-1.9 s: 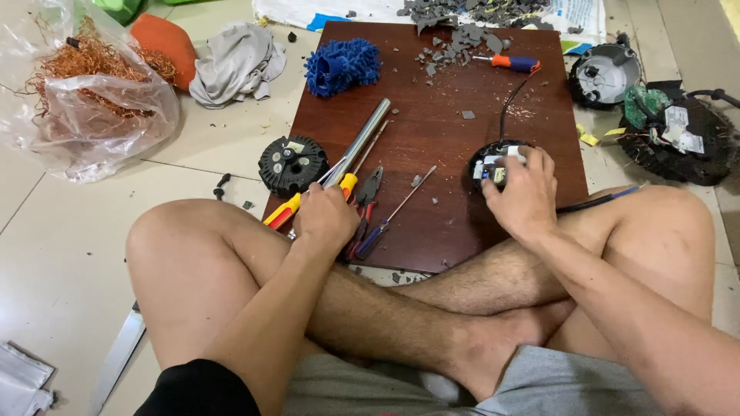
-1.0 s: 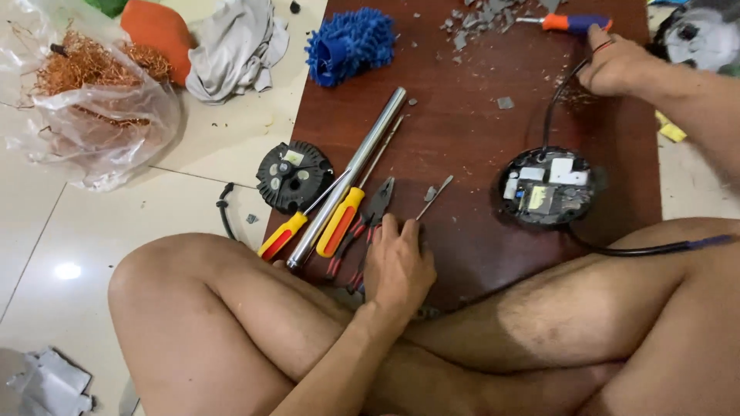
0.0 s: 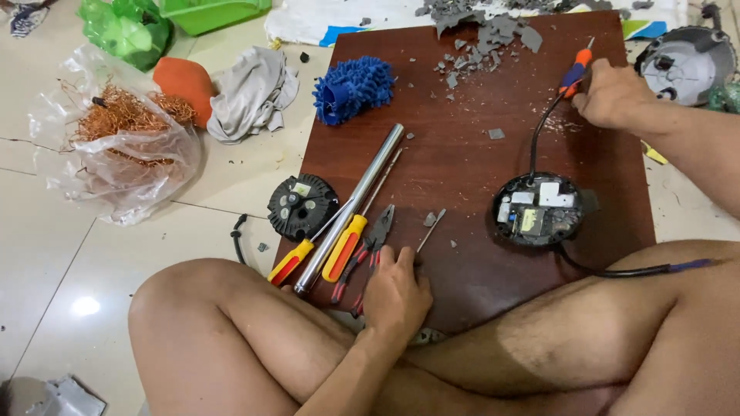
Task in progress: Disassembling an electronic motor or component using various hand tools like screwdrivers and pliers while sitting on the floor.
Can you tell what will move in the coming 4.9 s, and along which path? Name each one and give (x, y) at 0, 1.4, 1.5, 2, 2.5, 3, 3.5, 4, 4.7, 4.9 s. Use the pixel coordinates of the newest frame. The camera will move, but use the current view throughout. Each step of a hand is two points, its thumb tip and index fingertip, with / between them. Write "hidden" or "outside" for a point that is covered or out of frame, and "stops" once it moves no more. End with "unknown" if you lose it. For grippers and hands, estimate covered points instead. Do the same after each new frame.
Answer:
orange and blue stubby screwdriver: (577, 69) (562, 173) (555, 175) (525, 197) (507, 222) (511, 227) (518, 228) (523, 221) (530, 210) (542, 203)
shiny metal pipe: (350, 208) (369, 206) (369, 207) (375, 207) (375, 209) (462, 181) (473, 231) (497, 254) (490, 220) (500, 207)
round black housing with circuit board and cables: (538, 211) (538, 211) (538, 211) (538, 211) (554, 213) (557, 206) (571, 201) (588, 193) stops
long screwdriver with dark blue handle: (421, 245) (400, 308) stops
left hand: (418, 280)/(410, 264) (376, 250)/(353, 236) (374, 249)/(353, 237) (384, 244)/(354, 240) (381, 240)/(364, 241) (474, 257)/(457, 249) (478, 283)/(472, 289) (505, 296)/(495, 309) (499, 268)/(489, 282) (506, 263)/(494, 276)
right hand: (581, 98)/(600, 81) (575, 148)/(595, 125) (569, 151)/(589, 133) (538, 177)/(563, 165) (529, 222)/(553, 195) (531, 222)/(549, 199) (534, 221)/(553, 194) (537, 219)/(558, 200) (550, 211)/(574, 200) (560, 208)/(583, 194)

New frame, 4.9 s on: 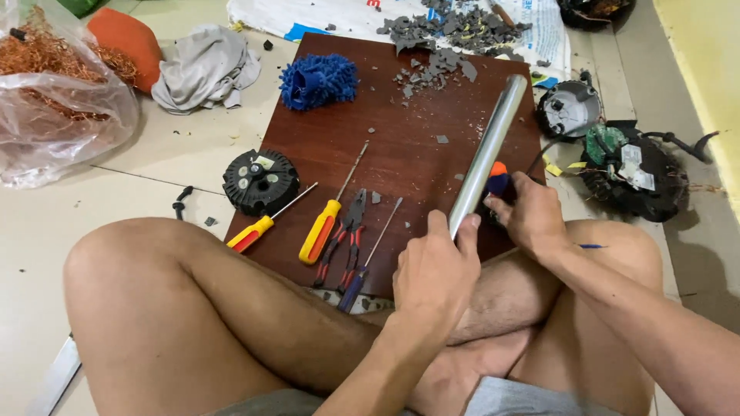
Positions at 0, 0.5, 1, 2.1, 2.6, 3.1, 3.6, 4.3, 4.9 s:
orange and blue stubby screwdriver: (497, 179) (467, 185) (461, 180) hidden hidden hidden (467, 184) (451, 201) (435, 217)
shiny metal pipe: (482, 165) (454, 173) (425, 185) (447, 194) (452, 187) (460, 182) (408, 168) (420, 205) (420, 205)
round black housing with circuit board and cables: (506, 202) (473, 208) (470, 209) (478, 197) (480, 200) (484, 197) (477, 199) (465, 203) (458, 213)
left hand: (471, 219)/(451, 240) (446, 223)/(430, 244) (435, 230)/(419, 250) (444, 246)/(419, 251) (443, 235)/(427, 254) (451, 240)/(425, 252) (410, 212)/(391, 226) (474, 207)/(450, 205) (425, 188)/(424, 204)
right hand: (489, 205)/(505, 197) (453, 200)/(466, 185) (451, 207)/(459, 185) (460, 211)/(469, 183) (461, 210)/(471, 180) (464, 211)/(473, 179) (462, 206)/(477, 193) (462, 237)/(456, 217) (479, 174)/(476, 190)

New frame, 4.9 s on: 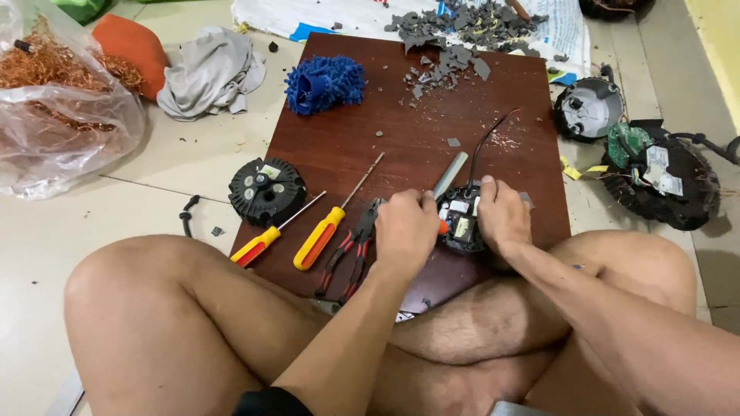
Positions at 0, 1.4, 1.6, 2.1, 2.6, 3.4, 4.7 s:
orange and blue stubby screwdriver: (441, 226) (421, 241) (415, 240) (422, 240) (428, 240) (427, 248) hidden
round black housing with circuit board and cables: (466, 218) (465, 217) (464, 223) (462, 231) (464, 227) (458, 228) (458, 232)
left hand: (428, 198)/(428, 213) (429, 241)/(414, 244) (424, 244)/(412, 244) (443, 255)/(441, 254) (430, 241)/(425, 240) (426, 246)/(409, 250) (428, 248)/(419, 250)
right hand: (487, 177)/(485, 193) (495, 180)/(488, 197) (487, 183)/(485, 196) (483, 189)/(485, 197) (483, 183)/(483, 194) (477, 182)/(477, 189) (475, 187)/(473, 195)

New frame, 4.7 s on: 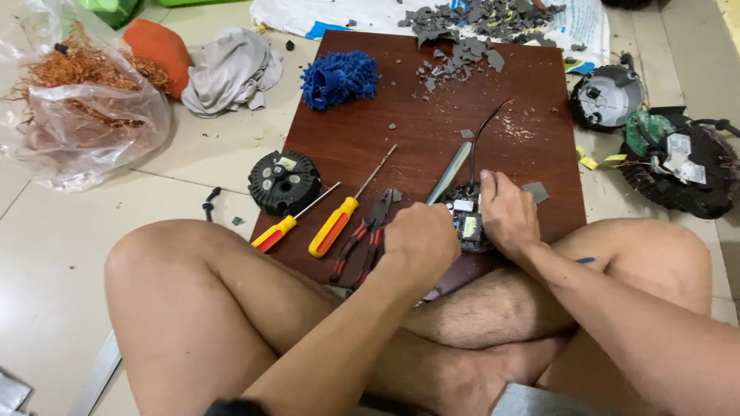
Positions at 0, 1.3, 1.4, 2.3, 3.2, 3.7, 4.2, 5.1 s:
orange and blue stubby screwdriver: hidden (463, 250) (463, 255) hidden (452, 246) (452, 248) (452, 250) (314, 213)
round black housing with circuit board and cables: (468, 218) (476, 214) (476, 214) (465, 219) (475, 220) (484, 232) (485, 233) (484, 227)
long screwdriver with dark blue handle: (405, 267) (405, 267) (405, 267) (405, 267) (405, 267) (405, 267) (405, 267) (422, 248)
left hand: (439, 234)/(431, 238) (463, 259)/(456, 257) (461, 264)/(452, 263) (462, 263)/(458, 264) (451, 248)/(444, 251) (454, 262)/(449, 261) (452, 249)/(449, 246) (403, 273)/(403, 260)
right hand: (485, 174)/(485, 184) (499, 176)/(508, 190) (495, 181)/(510, 192) (475, 179)/(477, 182) (505, 181)/(510, 187) (463, 153)/(474, 172) (480, 184)/(488, 200) (494, 180)/(507, 198)

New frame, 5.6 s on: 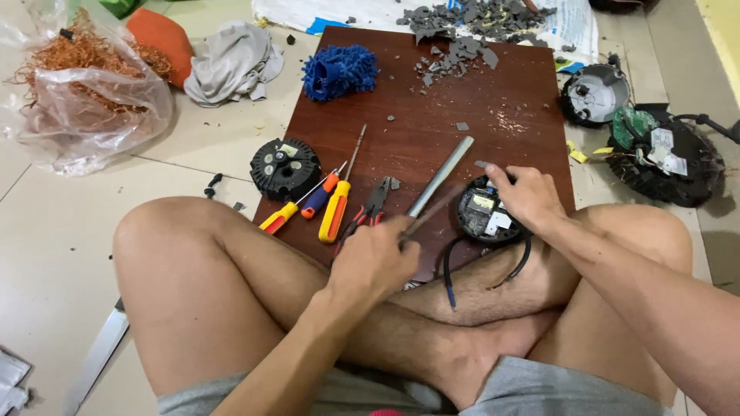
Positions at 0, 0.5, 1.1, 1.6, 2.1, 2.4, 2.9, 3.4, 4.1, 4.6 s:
long screwdriver with dark blue handle: (414, 226) (434, 245) (442, 244) (448, 243) (449, 249) (448, 243) (443, 239) (441, 243) (449, 231) (471, 239)
left hand: (407, 248)/(411, 233) (420, 260)/(434, 261) (463, 238)/(466, 248) (443, 285)/(443, 261) (444, 263)/(447, 254) (437, 251)/(445, 255) (431, 249)/(442, 252) (425, 248)/(441, 247) (425, 236)/(425, 253) (491, 272)/(473, 264)
right hand: (483, 170)/(500, 177) (480, 176)/(494, 184) (466, 172)/(472, 181) (479, 170)/(487, 182) (502, 171)/(512, 180) (500, 168)/(517, 176) (499, 168)/(516, 175) (497, 172)/(510, 177) (488, 173)/(503, 177) (508, 170)/(520, 177)

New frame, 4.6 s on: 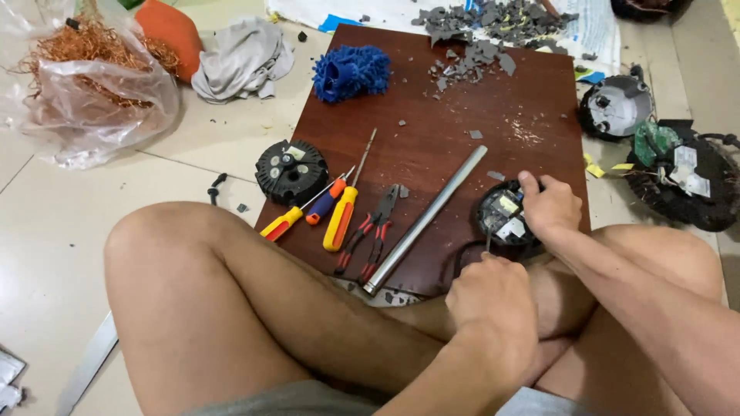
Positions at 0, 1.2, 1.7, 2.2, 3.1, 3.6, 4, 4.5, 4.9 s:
round black housing with circuit board and cables: (510, 216) (489, 215) (482, 211) (485, 217) (516, 206) stops
long screwdriver with dark blue handle: (488, 250) (459, 235) (456, 244) (453, 253) (331, 195) (352, 177) (333, 206) stops
small yellowish copper coil component: hidden hidden hidden (395, 225) hidden hidden (416, 228) (426, 247) (425, 256)
left hand: (507, 286)/(488, 276) (433, 242)/(425, 235) (484, 248)/(490, 263) (438, 298)/(439, 257) (349, 219)/(338, 193) (341, 213)/(332, 198) (414, 248)/(413, 225) (423, 257)/(423, 242) (422, 265)/(426, 252)
right hand: (526, 176)/(537, 183) (512, 181)/(523, 185) (481, 183)/(491, 183) (496, 178)/(501, 188) (389, 234)/(396, 218) (398, 234)/(403, 224) (419, 224)/(414, 212) (433, 255)/(433, 240) (430, 264)/(429, 256)

